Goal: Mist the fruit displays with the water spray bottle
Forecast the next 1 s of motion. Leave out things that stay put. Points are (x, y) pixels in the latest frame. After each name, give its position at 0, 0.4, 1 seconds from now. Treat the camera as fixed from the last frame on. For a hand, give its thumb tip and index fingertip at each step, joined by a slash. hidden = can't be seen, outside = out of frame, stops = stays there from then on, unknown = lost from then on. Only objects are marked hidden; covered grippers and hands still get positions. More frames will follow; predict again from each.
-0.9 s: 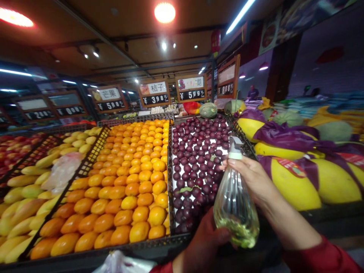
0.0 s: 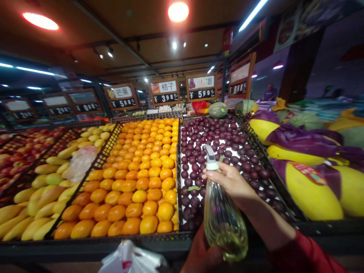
clear spray bottle: (221, 208) (220, 213) (242, 230)
left hand: (221, 254)/(226, 218) (220, 263)/(225, 223) outside/(244, 241)
right hand: (204, 172)/(204, 170) (204, 175)/(203, 171) (231, 187)/(229, 181)

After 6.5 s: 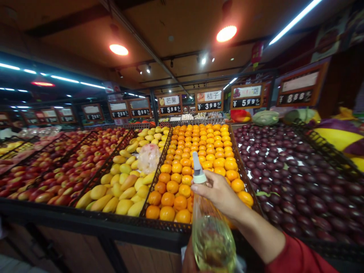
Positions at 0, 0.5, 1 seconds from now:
clear spray bottle: (209, 220) (206, 213) (219, 209)
right hand: (191, 187)/(193, 182) (189, 175)/(193, 176) (207, 170)/(207, 171)

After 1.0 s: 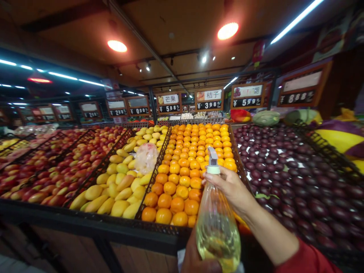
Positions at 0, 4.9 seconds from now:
clear spray bottle: (217, 215) (225, 237)
right hand: (204, 173)/(205, 173) (218, 197)/(215, 191)

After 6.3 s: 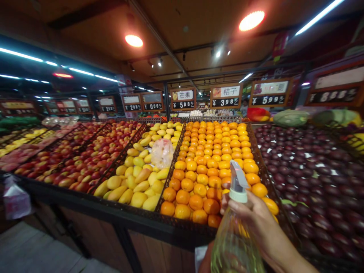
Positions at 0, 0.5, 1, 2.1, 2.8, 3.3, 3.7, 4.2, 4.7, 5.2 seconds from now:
clear spray bottle: (236, 237) (236, 233) (250, 237) (204, 235) (85, 260) (96, 241) (99, 212) (120, 170) (132, 166) (121, 163)
right hand: (229, 199)/(223, 192) (226, 196)/(220, 189) (245, 196)/(232, 183) (198, 196)/(194, 188) (84, 215)/(104, 198) (71, 210)/(95, 195) (83, 183)/(97, 178) (119, 152)/(125, 150) (127, 146)/(132, 145) (122, 144)/(127, 146)

